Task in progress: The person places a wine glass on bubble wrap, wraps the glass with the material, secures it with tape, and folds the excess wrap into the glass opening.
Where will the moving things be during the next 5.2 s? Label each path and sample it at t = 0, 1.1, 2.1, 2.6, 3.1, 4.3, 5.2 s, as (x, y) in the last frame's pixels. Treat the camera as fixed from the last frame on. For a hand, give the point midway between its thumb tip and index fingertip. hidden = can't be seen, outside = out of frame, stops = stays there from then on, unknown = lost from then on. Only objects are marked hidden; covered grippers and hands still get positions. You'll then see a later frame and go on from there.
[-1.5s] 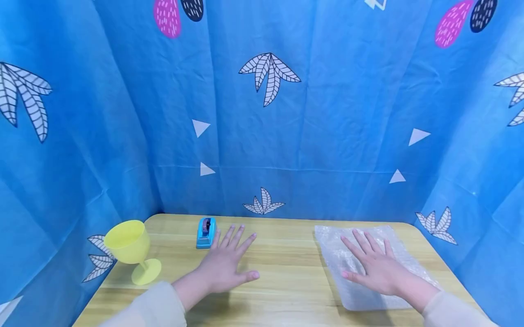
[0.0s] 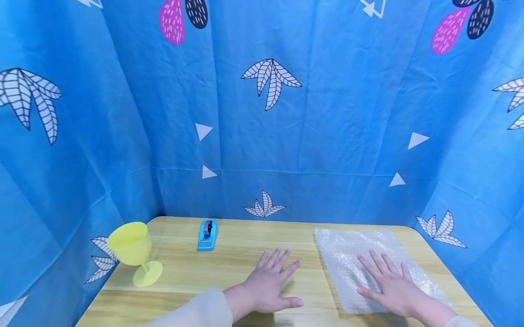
clear bubble wrap sheet: (373, 267) (373, 267) (369, 270) (365, 272) (352, 274) (331, 276) (315, 276)
left hand: (299, 281) (336, 298) (338, 314) (328, 315) (317, 311) (301, 303) (281, 305)
right hand: (354, 273) (359, 276) (355, 282) (356, 282) (353, 291) (344, 294) (329, 293)

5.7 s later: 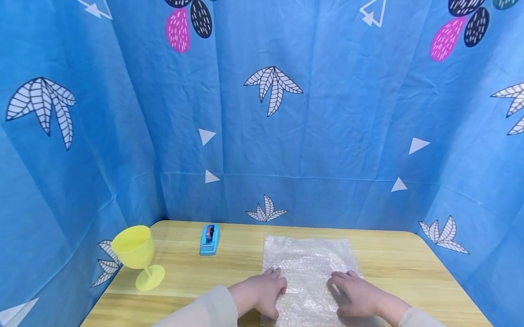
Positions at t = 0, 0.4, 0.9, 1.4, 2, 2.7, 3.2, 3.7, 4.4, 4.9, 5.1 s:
clear bubble wrap sheet: (311, 278) (308, 276) (304, 276) (299, 276) (297, 274) (294, 272) stops
left hand: (275, 308) (276, 306) (275, 301) (273, 296) (269, 294) (264, 291) (264, 289) (261, 289) (257, 288) (242, 265) (231, 254)
right hand: (331, 302) (325, 300) (322, 300) (321, 299) (317, 294) (313, 290) (311, 288) (312, 287) (318, 289) stops

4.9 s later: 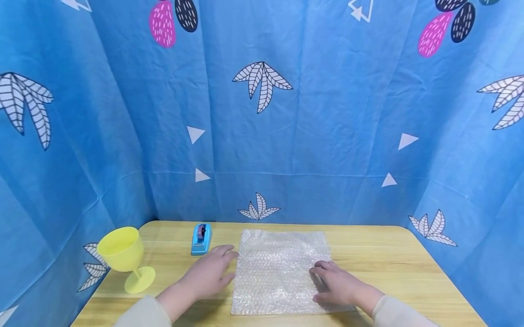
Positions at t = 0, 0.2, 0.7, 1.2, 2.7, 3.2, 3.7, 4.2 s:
yellow plastic wine glass: (127, 259) (127, 259) (127, 259) (127, 259) (132, 256) (137, 258) (141, 255) (143, 256)
left hand: (233, 265) (222, 254) (191, 237) (153, 233) (118, 234) (128, 242) (142, 247) (149, 261)

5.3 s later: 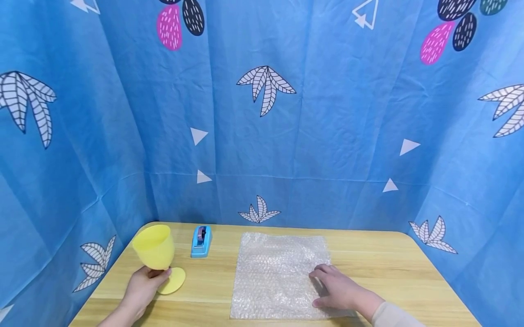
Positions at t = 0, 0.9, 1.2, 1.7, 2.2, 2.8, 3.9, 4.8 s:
yellow plastic wine glass: (159, 257) (184, 252) (195, 249) (214, 248) (228, 246) (240, 248) (250, 258) (253, 261)
left hand: (164, 269) (187, 267) (198, 264) (216, 264) (229, 265) (238, 269) (245, 278) (250, 280)

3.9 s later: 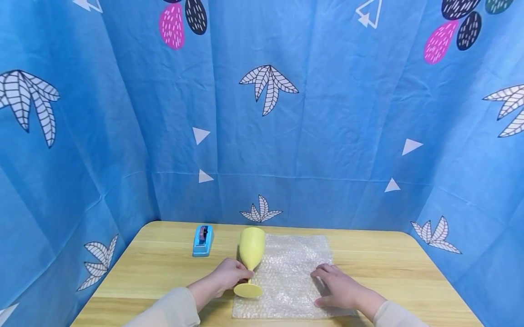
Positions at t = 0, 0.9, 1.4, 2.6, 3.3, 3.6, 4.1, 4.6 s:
right hand: (310, 291) (310, 291) (310, 290) (274, 260) (264, 249) (261, 245) stops

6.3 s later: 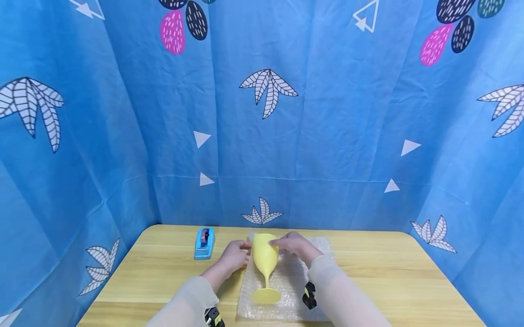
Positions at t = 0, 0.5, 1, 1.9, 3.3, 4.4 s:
left hand: (246, 252) (246, 249) (247, 248) (250, 245) (259, 242) (263, 242)

